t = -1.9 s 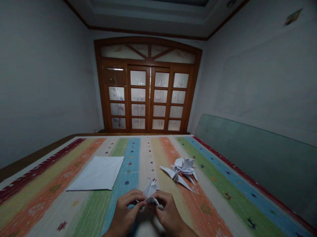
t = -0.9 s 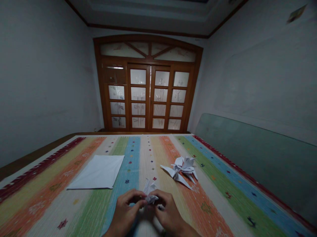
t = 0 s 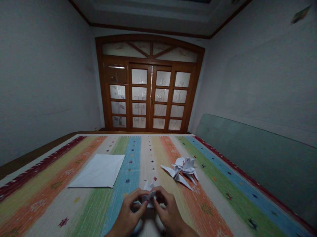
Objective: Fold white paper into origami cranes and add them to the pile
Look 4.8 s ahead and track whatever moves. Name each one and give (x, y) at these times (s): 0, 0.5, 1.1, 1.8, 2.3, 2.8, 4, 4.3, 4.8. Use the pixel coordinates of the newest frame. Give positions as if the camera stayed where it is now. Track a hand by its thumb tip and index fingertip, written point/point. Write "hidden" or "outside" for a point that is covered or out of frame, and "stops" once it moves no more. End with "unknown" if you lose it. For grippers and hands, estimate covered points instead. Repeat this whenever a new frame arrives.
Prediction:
white origami crane: (149, 194) (150, 195) (150, 192) (151, 195) (151, 193) (164, 175) (170, 158) stops
left hand: (150, 200)/(151, 198) (148, 200)/(151, 203) (148, 201)/(148, 198) (149, 204)/(150, 206) (147, 201)/(149, 202) (140, 191)/(144, 191) (141, 195)/(147, 197) (134, 188)/(140, 189) (117, 178)/(116, 171)
right hand: (150, 198)/(148, 200) (151, 199)/(148, 202) (148, 200)/(144, 199) (150, 204)/(146, 203) (153, 204)/(147, 195) (166, 178)/(166, 168) (171, 155)/(172, 152) (173, 158)/(173, 155) (176, 164)/(170, 163)

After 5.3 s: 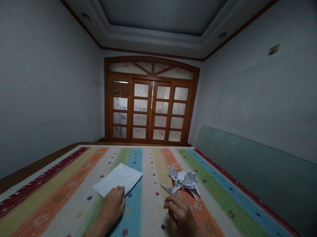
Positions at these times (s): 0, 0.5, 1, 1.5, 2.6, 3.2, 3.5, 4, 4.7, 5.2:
white paper sheet: (118, 181) (144, 201) (150, 207) (153, 209) (147, 211) stops
left hand: (121, 197)/(125, 194) (136, 232)/(144, 228) (147, 228)/(150, 211) (153, 230)/(153, 203) (143, 211)/(138, 190) (142, 212)/(138, 191) (141, 213)/(138, 191) (119, 218)/(135, 205) (116, 222)/(134, 206) (127, 219)/(135, 206)
right hand: (172, 210)/(163, 210) (158, 227)/(150, 209) (157, 225)/(155, 205) (163, 217)/(158, 201) (154, 207)/(156, 190) (158, 199)/(158, 186) (155, 214)/(154, 196) (174, 216)/(159, 203) (178, 218)/(162, 206) (170, 213)/(161, 207)

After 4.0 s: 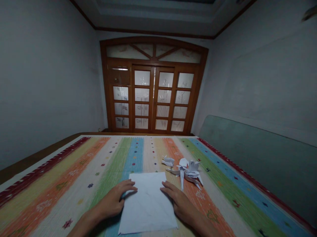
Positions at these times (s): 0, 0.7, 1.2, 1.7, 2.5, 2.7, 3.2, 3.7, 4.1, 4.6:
white paper sheet: (148, 199) (148, 200) (148, 198) (150, 186) (149, 189) (148, 189) (149, 188) (155, 194) stops
left hand: (121, 202)/(137, 191) (119, 205)/(136, 192) (129, 203)/(137, 192) (133, 192)/(136, 193) (133, 195)/(137, 191) (135, 204)/(140, 190) (141, 199)/(142, 201) (143, 207)/(148, 199) (137, 194)/(143, 190) (144, 209)/(154, 206)
right hand: (174, 201)/(161, 189) (178, 203)/(163, 192) (171, 199)/(162, 193) (168, 191)/(171, 198) (168, 195)/(164, 195) (166, 199)/(165, 194) (162, 206)/(159, 201) (156, 214)/(155, 214) (158, 212)/(153, 209) (160, 216)/(153, 208)

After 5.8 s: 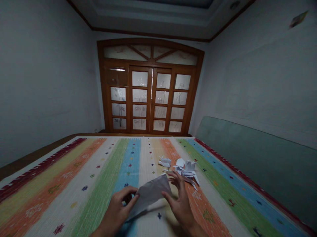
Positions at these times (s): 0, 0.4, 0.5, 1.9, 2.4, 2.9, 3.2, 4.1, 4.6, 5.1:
white paper sheet: (150, 194) (149, 193) (149, 195) (142, 211) (140, 211) (139, 209) (139, 210) (144, 208) (148, 200) (150, 202)
left hand: (140, 195)/(141, 198) (141, 196)/(139, 188) (142, 200)/(140, 188) (139, 195)/(138, 195) (138, 193)/(138, 190) (136, 191)/(135, 191) (136, 193)/(135, 192) (141, 193)/(139, 193) (151, 212)/(146, 192) (150, 221)/(147, 188)
right hand: (163, 190)/(170, 174) (160, 191)/(159, 184) (161, 190)/(159, 185) (157, 195)/(154, 195) (156, 194)/(158, 201) (163, 188)/(158, 195) (159, 194)/(158, 199) (151, 209)/(149, 196) (150, 206)/(151, 192) (151, 212)/(149, 195)

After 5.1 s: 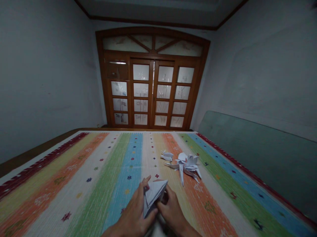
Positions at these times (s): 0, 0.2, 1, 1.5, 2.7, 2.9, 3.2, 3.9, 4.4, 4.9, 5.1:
white paper sheet: (153, 194) (152, 196) (147, 204) (147, 203) (149, 212) (150, 215) (152, 212) (149, 194) (152, 197) (152, 199) (152, 199)
left hand: (152, 211)/(149, 180) (145, 207)/(149, 181) (140, 199)/(148, 190) (139, 197)/(147, 190) (148, 207)/(153, 207) (148, 211)/(155, 206) (138, 199)/(148, 201) (144, 186)/(144, 185) (140, 191)/(145, 190) (144, 208)/(147, 201) (145, 205)/(147, 201)
right hand: (153, 203)/(151, 187) (153, 200)/(150, 188) (159, 200)/(148, 191) (159, 203)/(149, 191) (155, 198)/(154, 192) (155, 196)/(156, 198) (155, 191)/(157, 195) (155, 191)/(157, 178) (161, 188)/(156, 185) (160, 198)/(156, 192) (158, 210)/(154, 193)

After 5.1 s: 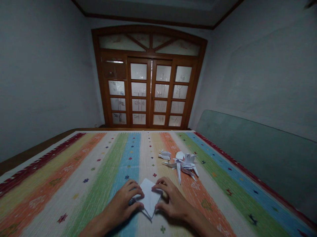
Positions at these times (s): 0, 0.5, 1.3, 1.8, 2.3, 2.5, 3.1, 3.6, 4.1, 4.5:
white paper sheet: (150, 198) (149, 198) (148, 201) (147, 203) (148, 201) (148, 201) (147, 201) (145, 201) (146, 205) (148, 207)
left hand: (143, 204)/(145, 200) (139, 197)/(141, 200) (138, 190)/(142, 188) (135, 193)/(141, 186) (134, 194)/(140, 184) (135, 195)/(142, 186) (140, 189)/(143, 180) (138, 190)/(139, 187) (141, 191)/(139, 195) (143, 193)/(141, 197)
right hand: (156, 209)/(152, 192) (156, 211)/(152, 191) (159, 192)/(153, 186) (159, 195)/(152, 185) (158, 193)/(152, 180) (158, 194)/(152, 180) (154, 191)/(152, 180) (155, 191)/(151, 181) (152, 194)/(151, 192) (155, 196)/(154, 195)

